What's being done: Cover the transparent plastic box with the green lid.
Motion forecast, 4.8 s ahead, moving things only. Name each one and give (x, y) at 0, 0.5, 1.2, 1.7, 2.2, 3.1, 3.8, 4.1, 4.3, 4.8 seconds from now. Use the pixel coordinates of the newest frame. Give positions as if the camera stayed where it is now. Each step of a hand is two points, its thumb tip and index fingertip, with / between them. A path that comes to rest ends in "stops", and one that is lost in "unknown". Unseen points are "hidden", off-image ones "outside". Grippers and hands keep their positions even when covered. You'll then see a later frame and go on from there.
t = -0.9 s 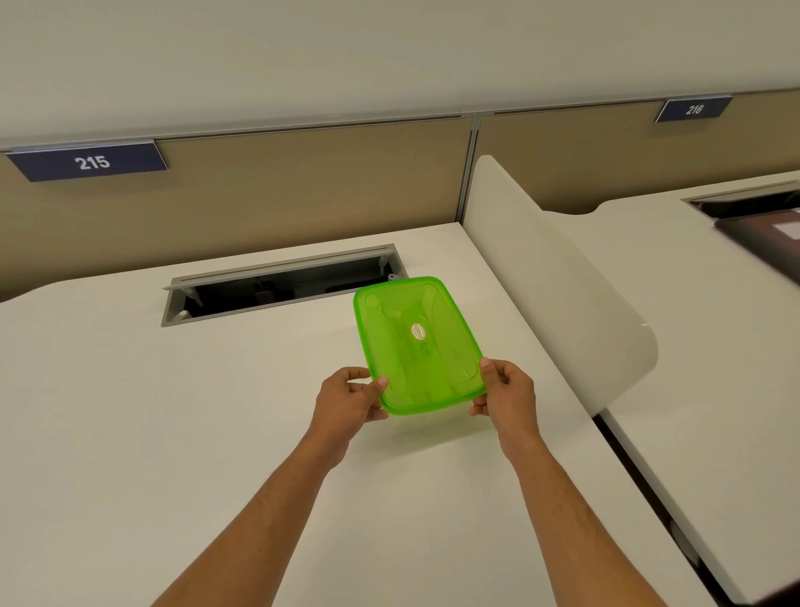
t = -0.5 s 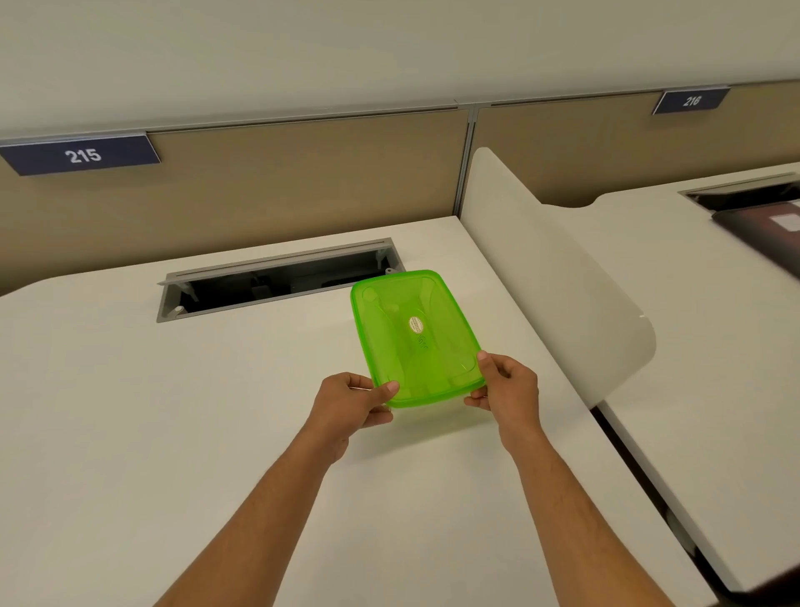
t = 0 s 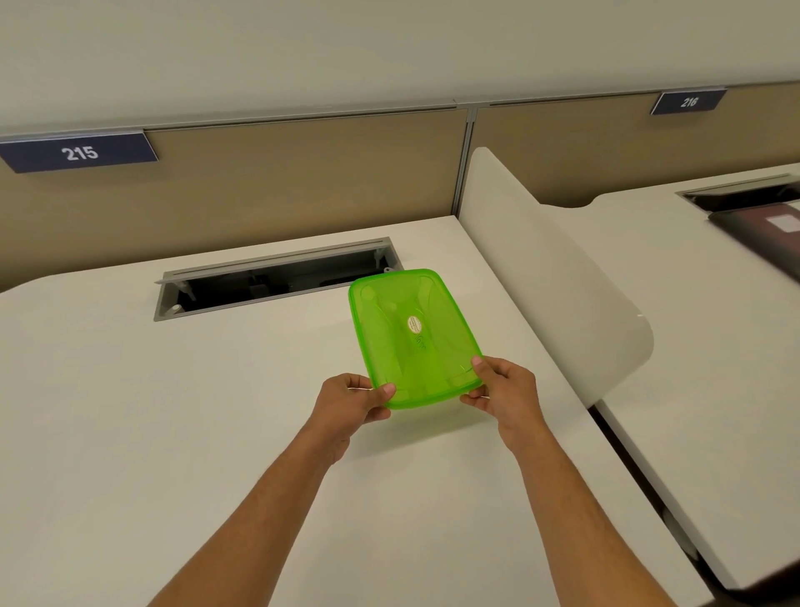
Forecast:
left hand: (394, 388)/(373, 388) (392, 389)/(374, 388) (355, 312)/(351, 337) (352, 277)/(354, 306) (352, 280)/(355, 302) (351, 274)/(359, 304) (353, 275)/(348, 306) (353, 280)/(350, 307) (361, 306)/(354, 337) (358, 313)/(362, 347)
right hand: (474, 361)/(468, 363) (476, 362)/(471, 364) (463, 308)/(460, 325) (439, 272)/(447, 294) (438, 271)/(438, 287) (433, 266)/(435, 294) (433, 265)/(446, 291) (439, 261)/(452, 294) (451, 298)/(463, 327) (454, 300)/(466, 325)

